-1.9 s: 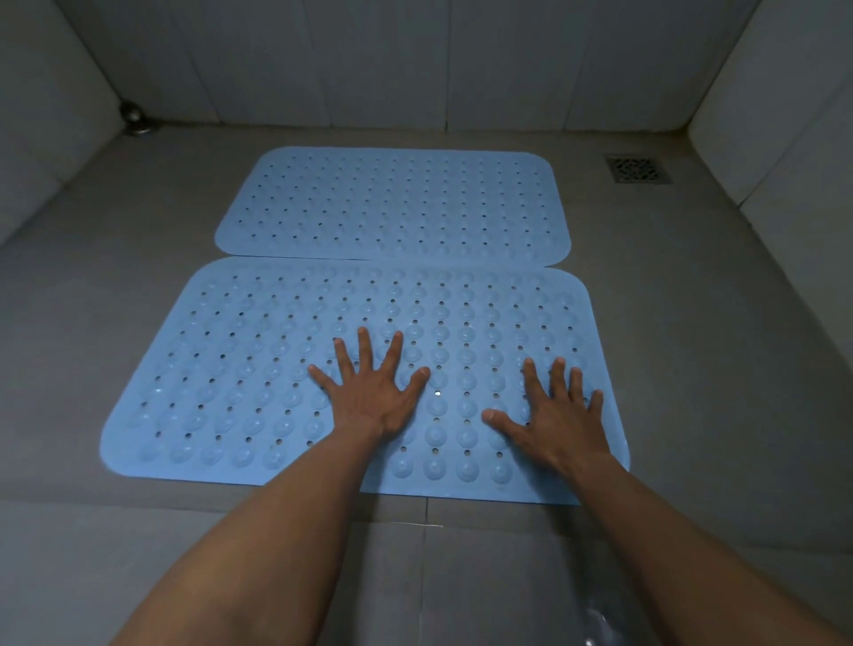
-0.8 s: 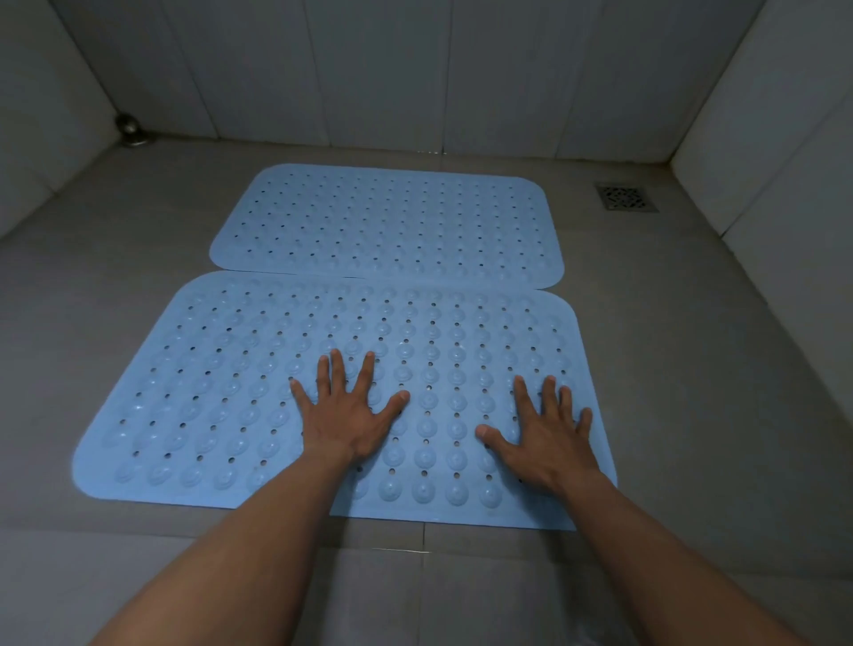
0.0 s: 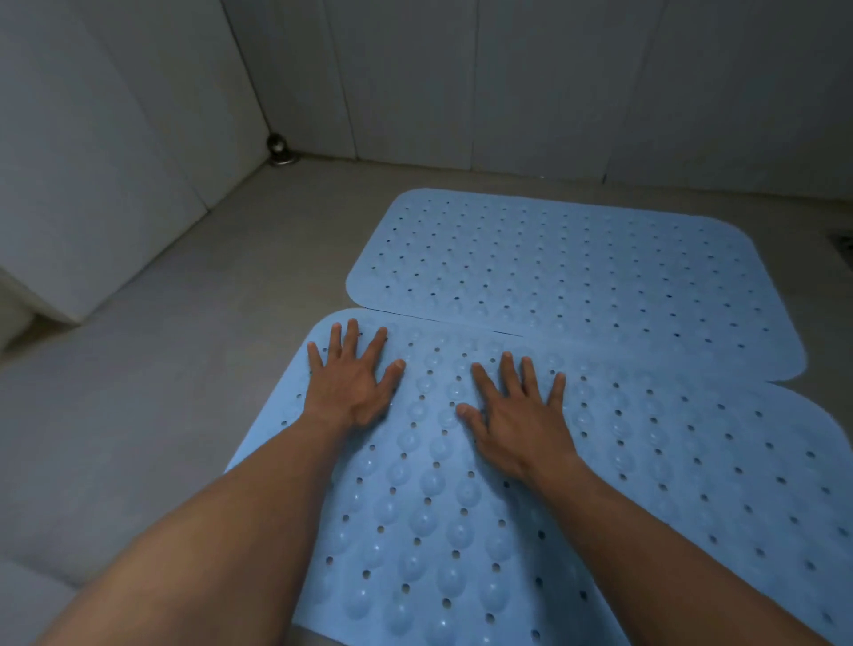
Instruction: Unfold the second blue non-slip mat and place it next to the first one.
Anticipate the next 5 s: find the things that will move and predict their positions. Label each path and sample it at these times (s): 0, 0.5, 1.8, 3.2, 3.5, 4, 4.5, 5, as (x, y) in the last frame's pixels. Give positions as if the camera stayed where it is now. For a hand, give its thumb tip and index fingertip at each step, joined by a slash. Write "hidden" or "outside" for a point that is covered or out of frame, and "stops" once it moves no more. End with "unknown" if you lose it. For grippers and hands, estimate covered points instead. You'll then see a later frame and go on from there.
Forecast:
left hand: (399, 360)/(381, 324) (391, 349)/(378, 313) (532, 372)/(515, 336) (614, 418)/(592, 366) (465, 448)/(455, 391) (368, 478)/(358, 419) (366, 474)/(357, 419) (380, 465)/(364, 411)
right hand: (464, 399)/(480, 358) (415, 358)/(424, 324) (594, 406)/(610, 368) (688, 427)/(710, 389) (535, 459)/(566, 410) (415, 507)/(447, 455) (415, 510)/(447, 459) (445, 504)/(470, 448)

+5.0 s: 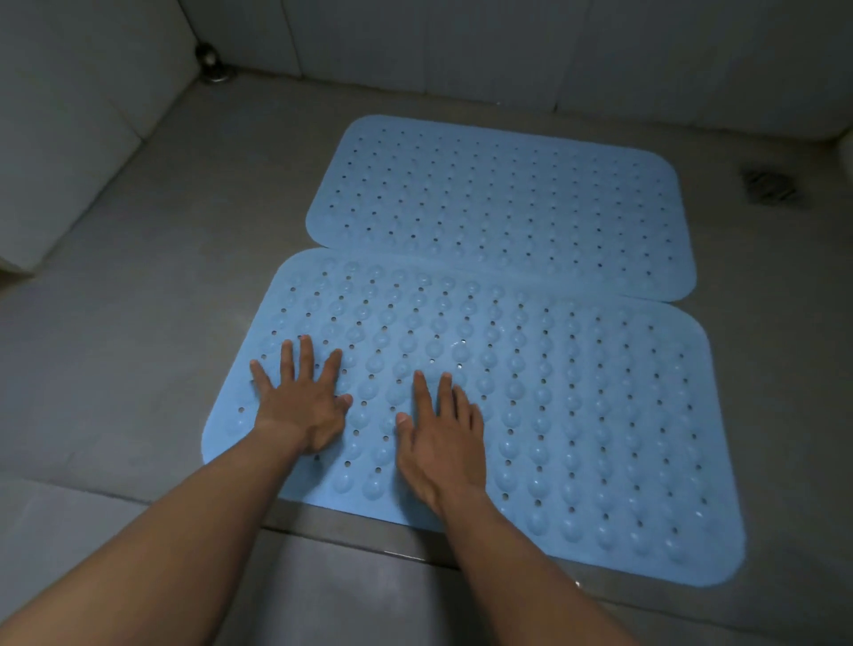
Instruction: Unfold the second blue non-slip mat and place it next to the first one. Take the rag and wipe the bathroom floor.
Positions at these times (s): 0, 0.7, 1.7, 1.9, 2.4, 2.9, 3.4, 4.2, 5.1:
left hand: (352, 387)/(335, 344) (572, 432)/(555, 382) (590, 418)/(563, 366) (615, 380)/(591, 327) outside unknown
right hand: (406, 412)/(425, 369) (611, 430)/(637, 394) (626, 420)/(654, 386) (662, 389)/(688, 353) outside unknown

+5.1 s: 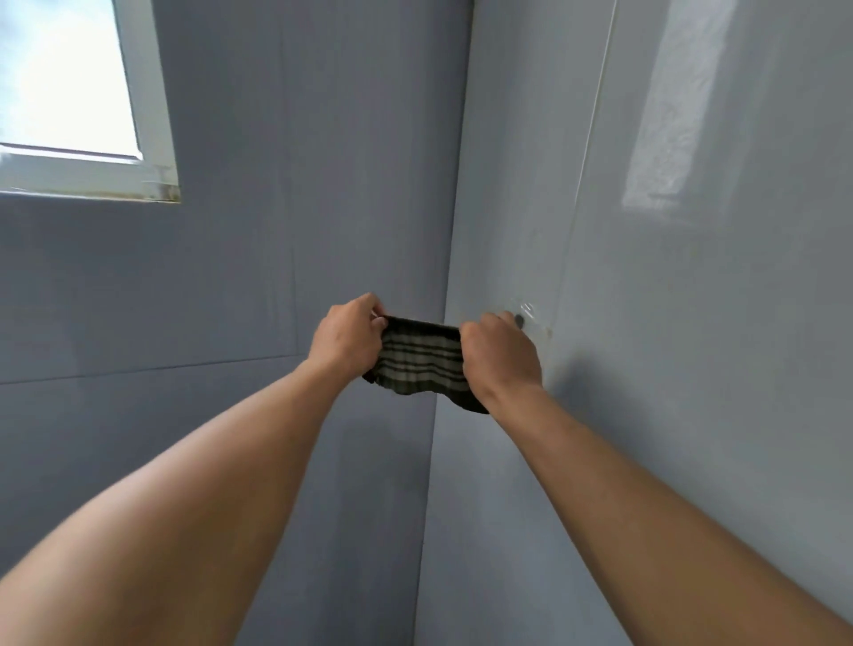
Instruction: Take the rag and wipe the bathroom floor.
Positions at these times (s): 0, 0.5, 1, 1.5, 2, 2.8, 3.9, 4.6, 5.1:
green plaid rag: (424, 360) (256, 451) outside outside outside outside outside outside outside
left hand: (375, 314)/(381, 320) (93, 444)/(118, 445) outside outside outside outside outside outside outside
right hand: (483, 342)/(471, 344) (281, 448)/(266, 450) (1, 640)/outside outside outside outside outside outside outside

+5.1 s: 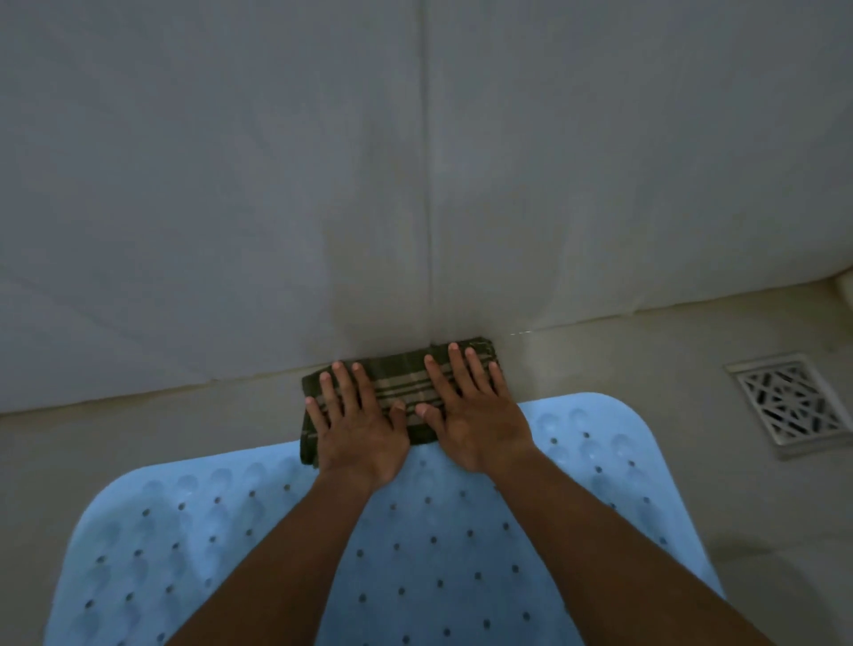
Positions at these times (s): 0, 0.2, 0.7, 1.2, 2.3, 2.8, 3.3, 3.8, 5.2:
green plaid rag: (403, 398) (457, 393) (466, 388) (470, 388) (640, 385) (705, 423) (746, 454) (752, 462) (822, 556)
left hand: (395, 397)/(351, 361) (449, 389)/(401, 357) (453, 389)/(408, 355) (459, 387)/(415, 357) (634, 375)/(606, 329) (708, 417)/(697, 362) (752, 435)/(734, 383) (748, 440)/(722, 386) (825, 547)/(767, 485)
right hand: (425, 402)/(429, 351) (482, 393)/(480, 344) (486, 387)/(488, 343) (497, 386)/(497, 341) (672, 401)/(689, 362) (728, 461)/(772, 432) (788, 471)/(827, 454) (796, 483)/(827, 452) outside

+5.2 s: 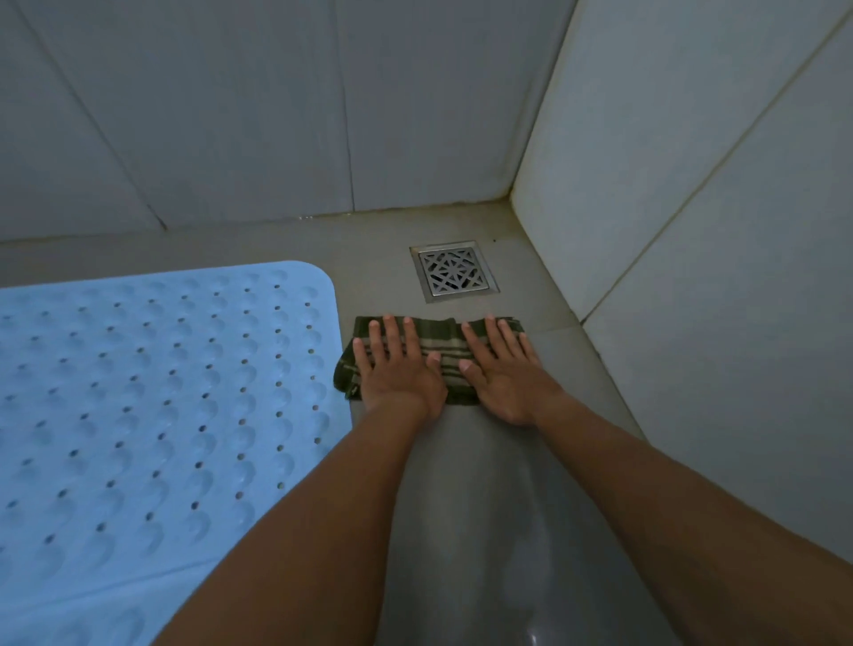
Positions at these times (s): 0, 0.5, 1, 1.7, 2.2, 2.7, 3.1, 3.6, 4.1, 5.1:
green plaid rag: (437, 360) (456, 426) (487, 496) outside outside outside outside outside outside outside
left hand: (432, 348)/(403, 312) (453, 412)/(420, 368) (479, 489)/(436, 441) outside/(471, 591) outside outside outside outside outside outside
right hand: (464, 358)/(467, 320) (487, 427)/(495, 380) (518, 495)/(514, 437) outside/(573, 584) outside outside outside outside outside outside

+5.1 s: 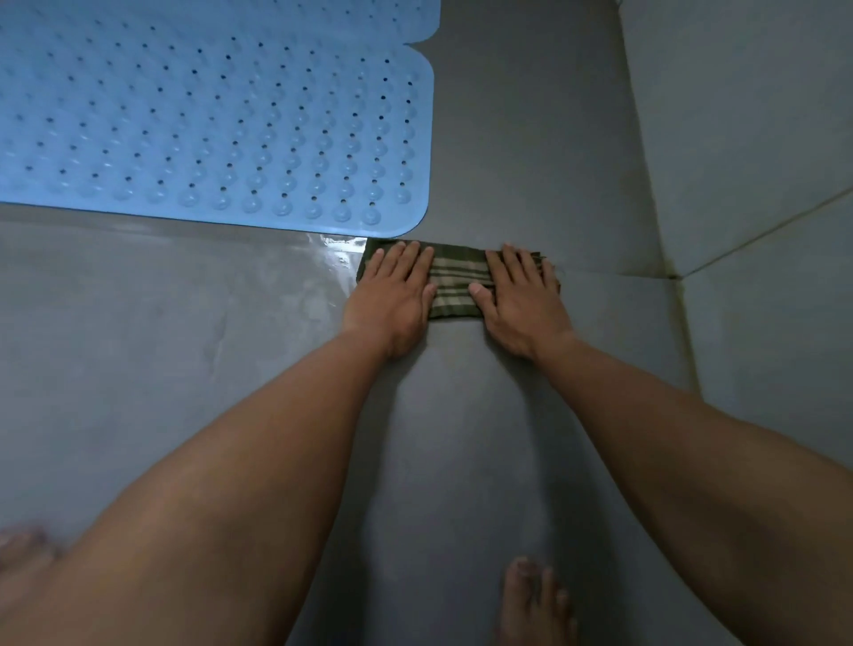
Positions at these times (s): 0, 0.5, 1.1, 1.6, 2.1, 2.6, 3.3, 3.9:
green plaid rag: (454, 280) (386, 276) (260, 264) (163, 257) (40, 247) outside outside outside
left hand: (431, 279)/(424, 243) (360, 276)/(351, 239) (224, 264)/(228, 233) (127, 259)/(136, 232) (1, 247)/(21, 220) outside outside outside
right hand: (476, 283)/(491, 250) (402, 283)/(409, 255) (280, 288)/(288, 249) (178, 265)/(188, 233) (56, 265)/(54, 230) outside outside outside

